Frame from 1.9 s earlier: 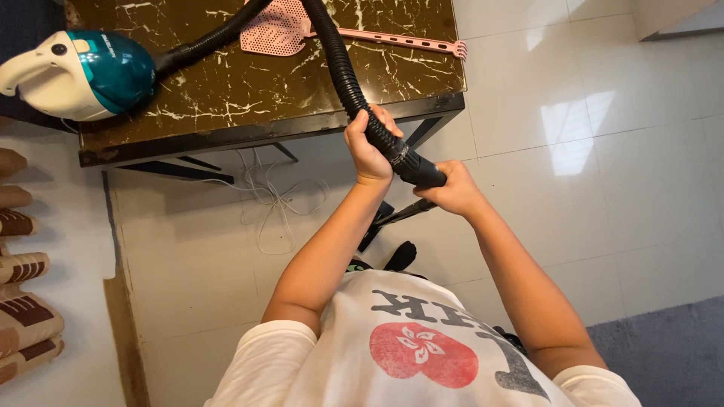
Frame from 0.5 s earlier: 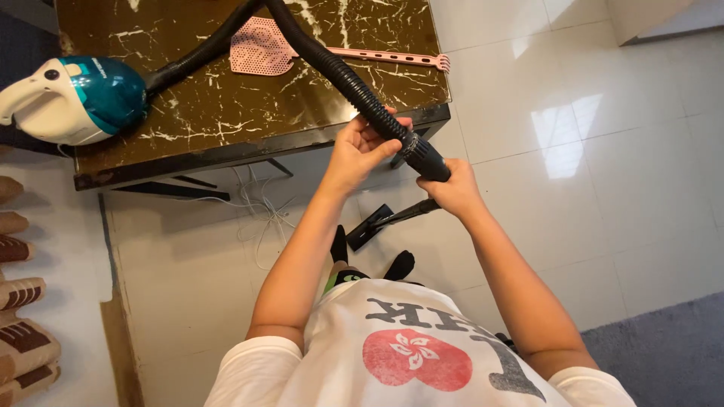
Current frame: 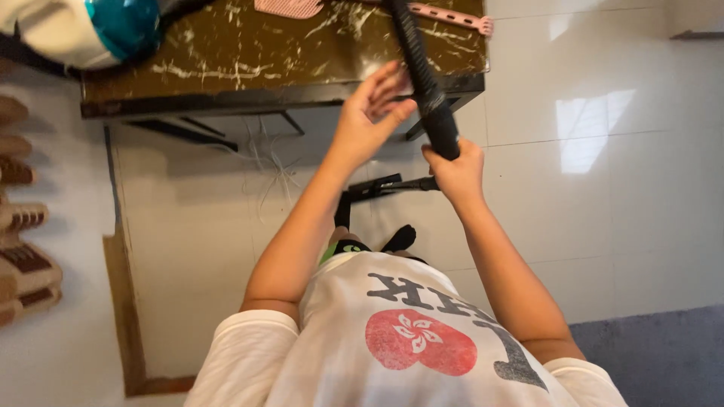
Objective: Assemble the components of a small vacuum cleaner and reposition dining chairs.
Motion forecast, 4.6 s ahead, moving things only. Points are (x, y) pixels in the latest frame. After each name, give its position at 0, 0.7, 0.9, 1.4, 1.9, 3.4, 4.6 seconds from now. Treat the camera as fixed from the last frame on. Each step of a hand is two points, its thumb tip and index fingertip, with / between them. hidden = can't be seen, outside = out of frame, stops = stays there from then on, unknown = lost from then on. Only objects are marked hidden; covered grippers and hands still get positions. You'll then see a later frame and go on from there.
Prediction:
black vacuum hose with wand and floor nozzle: (439, 124) (374, 89) (360, 88) (311, 87) (302, 98) (317, 83) (391, 77)
left hand: (409, 106)/(398, 66) (210, 167)/(198, 155) (228, 185)/(222, 177) (238, 204)/(231, 191) (266, 182)/(255, 147) (279, 209)/(272, 181) (276, 216)/(268, 191)
right hand: (425, 151)/(432, 158) (339, 101)/(349, 114) (329, 99)/(339, 109) (261, 118)/(286, 105) (258, 140)/(268, 134) (311, 126)/(319, 111) (326, 121)/(372, 102)

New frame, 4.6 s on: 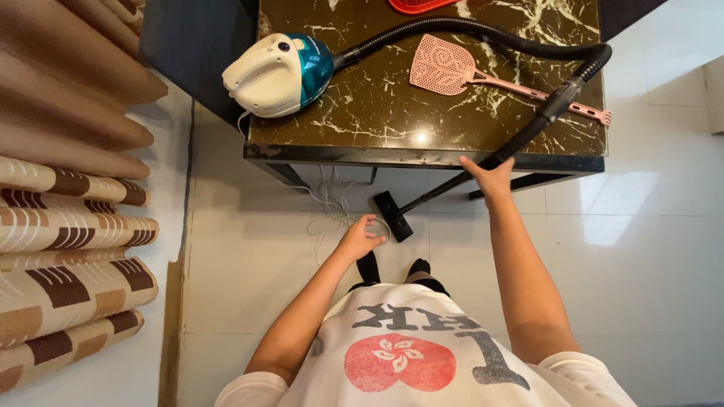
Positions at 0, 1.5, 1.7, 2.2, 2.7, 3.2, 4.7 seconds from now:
black vacuum hose with wand and floor nozzle: (529, 130) (427, 111) (422, 97) (344, 84) (282, 108) (336, 82) (375, 115)
left hand: (385, 240)/(375, 215) (395, 231)/(386, 205) (370, 207)/(358, 182) (361, 210)/(348, 190) (312, 145)/(269, 120) (324, 118)/(314, 93) (357, 188)/(340, 162)
right hand: (460, 159)/(497, 148) (424, 165)/(435, 153) (396, 151)/(414, 144) (325, 127)/(340, 109) (338, 150)/(344, 135) (355, 154)/(359, 144) (343, 143)/(357, 129)

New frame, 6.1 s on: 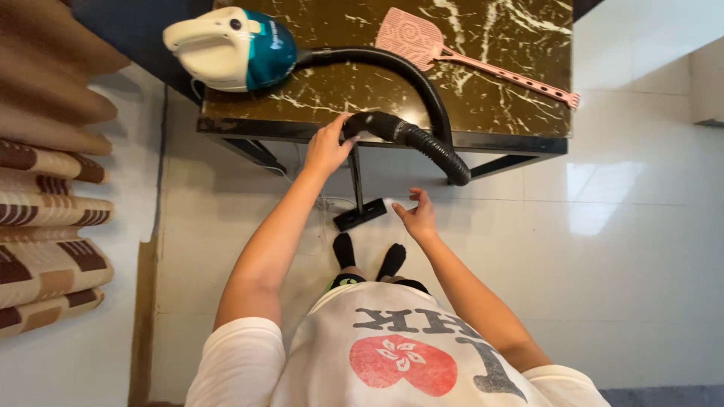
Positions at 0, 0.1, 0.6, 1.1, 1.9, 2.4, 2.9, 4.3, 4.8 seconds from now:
black vacuum hose with wand and floor nozzle: (368, 123) (374, 119) (342, 110) (361, 138) (330, 131) (310, 128) (316, 154) stops
left hand: (358, 137)/(350, 113) (363, 137)/(354, 111) (356, 132)/(308, 104) (360, 131)/(358, 107) (345, 147)/(314, 109) (324, 143)/(285, 118) (350, 214)/(325, 191) (647, 197)/(647, 184) outside
right hand: (393, 205)/(411, 189) (400, 206)/(419, 191) (426, 225)/(447, 216) (416, 229)/(435, 218) (414, 229)/(435, 221) (418, 235)/(439, 228) (433, 242)/(450, 238) (700, 208)/(693, 204) outside

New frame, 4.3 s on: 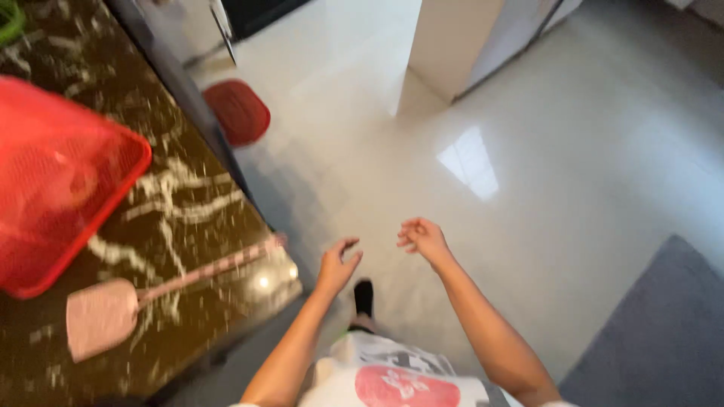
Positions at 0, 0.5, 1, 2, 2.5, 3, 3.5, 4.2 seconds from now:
dark gray dining chair: (215, 141) (215, 141) (215, 141) (220, 156) (273, 84) (401, 20) (492, 30) outside
left hand: (360, 258)/(357, 245) (357, 131)/(352, 121) (249, 74)/(219, 84) (256, 40)/(255, 68) outside/(263, 2) outside outside outside
right hand: (406, 235)/(403, 231) (428, 125)/(425, 126) (315, 49)/(311, 52) outside outside outside outside outside

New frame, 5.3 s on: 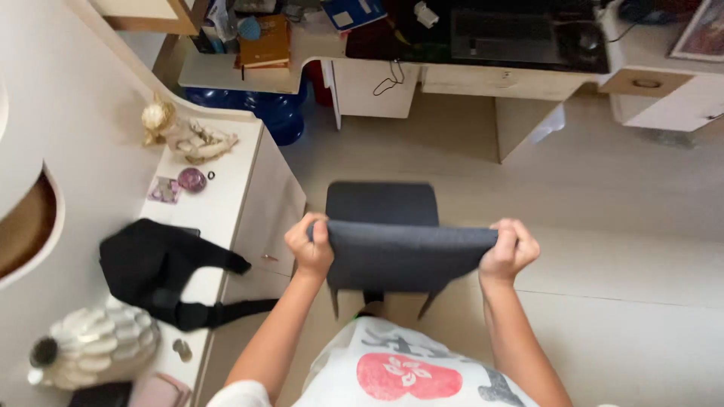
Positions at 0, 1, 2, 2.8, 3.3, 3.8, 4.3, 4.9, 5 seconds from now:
dark gray dining chair: (390, 240) (295, 181) hidden hidden hidden hidden hidden hidden hidden
left hand: (321, 219)/(324, 222) (263, 249)/(250, 244) outside outside unknown
right hand: (506, 226)/(493, 227) (321, 157)/(329, 160) outside outside outside outside unknown

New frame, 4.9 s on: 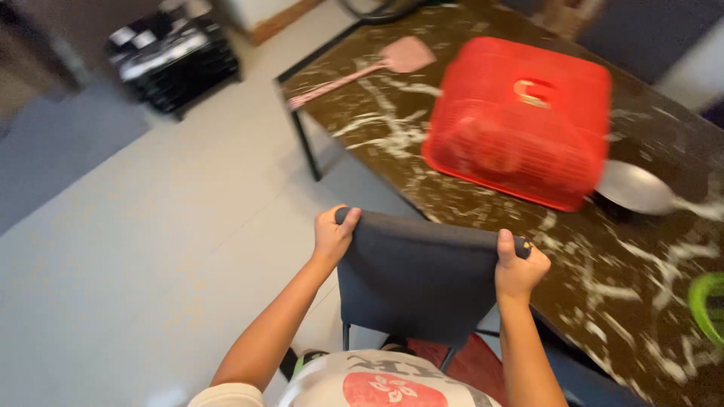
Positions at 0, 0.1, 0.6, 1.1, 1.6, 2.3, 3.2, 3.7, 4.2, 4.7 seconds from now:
dark gray dining chair: (419, 277) (386, 274) (120, 390) outside outside outside outside outside outside outside
left hand: (357, 208)/(345, 226) (301, 217)/(296, 237) outside outside outside outside unknown
right hand: (505, 232)/(510, 258) (452, 214)/(463, 237) (105, 327)/(143, 305) outside outside outside outside unknown

